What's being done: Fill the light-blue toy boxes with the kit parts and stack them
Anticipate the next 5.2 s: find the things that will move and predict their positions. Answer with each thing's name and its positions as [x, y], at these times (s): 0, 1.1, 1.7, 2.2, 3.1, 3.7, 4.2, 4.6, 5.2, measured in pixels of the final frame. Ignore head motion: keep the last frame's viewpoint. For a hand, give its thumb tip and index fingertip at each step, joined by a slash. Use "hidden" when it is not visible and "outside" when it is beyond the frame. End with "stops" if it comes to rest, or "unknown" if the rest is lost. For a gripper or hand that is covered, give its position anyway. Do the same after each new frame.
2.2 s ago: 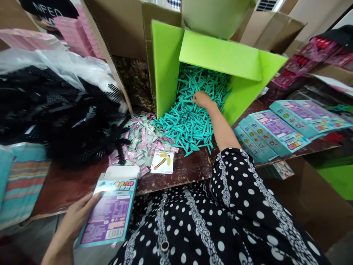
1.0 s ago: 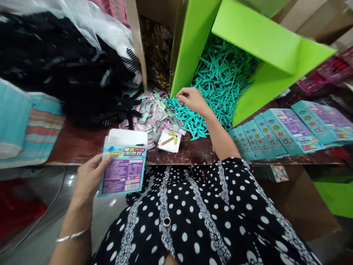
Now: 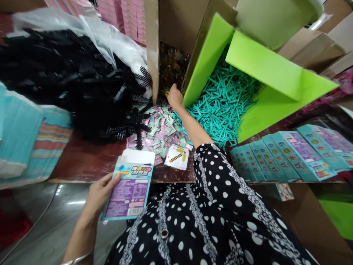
light-blue toy box: [130, 188] [139, 188] [145, 183] [149, 184] [163, 193] [163, 202] [162, 196] [167, 200] [167, 202]
clear bag of colorful beads: [167, 94] [159, 157] [164, 159] hidden hidden hidden hidden hidden hidden
left hand: [122, 175]/[123, 175] [131, 175]/[131, 168] [138, 170]/[136, 164] [136, 169]/[135, 163] [143, 168]/[138, 167] [148, 177]/[145, 172] [144, 173]/[146, 172] [150, 184]/[149, 176] [147, 182]/[148, 176]
right hand: [172, 92]/[171, 89] [157, 140]/[156, 143] [157, 156]/[160, 156] [148, 149]/[156, 155] [170, 161]/[171, 159] [155, 175]/[152, 171] unknown

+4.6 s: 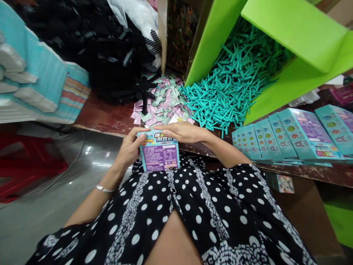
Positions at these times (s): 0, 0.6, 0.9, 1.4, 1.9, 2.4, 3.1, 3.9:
left hand: [146, 135]/[147, 132] [142, 129]/[146, 131] [144, 130]/[147, 131] [145, 130]/[148, 131] [145, 130]/[148, 131] [145, 130]/[148, 131] [136, 130]/[143, 130] [133, 131]/[142, 131]
right hand: [160, 134]/[150, 129] [157, 131]/[150, 130] [159, 131]/[151, 129] [159, 131]/[151, 130] [159, 131]/[151, 130] [159, 130]/[151, 130] [150, 129]/[143, 126] [148, 130]/[146, 129]

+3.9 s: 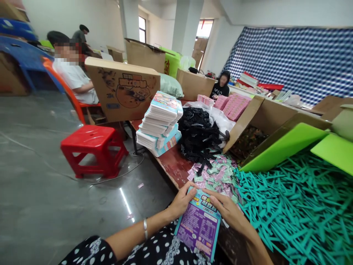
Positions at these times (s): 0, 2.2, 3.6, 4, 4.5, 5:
light-blue toy box: [199, 223] outside outside outside outside outside

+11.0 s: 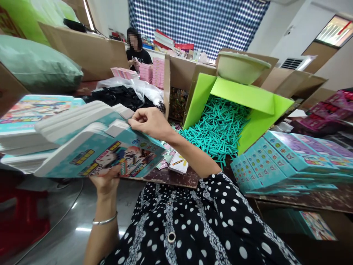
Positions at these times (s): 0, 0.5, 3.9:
bundle of flat light-blue box blanks: [102, 144] hidden [131, 186]
right hand: [125, 120]/[135, 126] [158, 142]/[164, 140] [162, 177]/[152, 180]

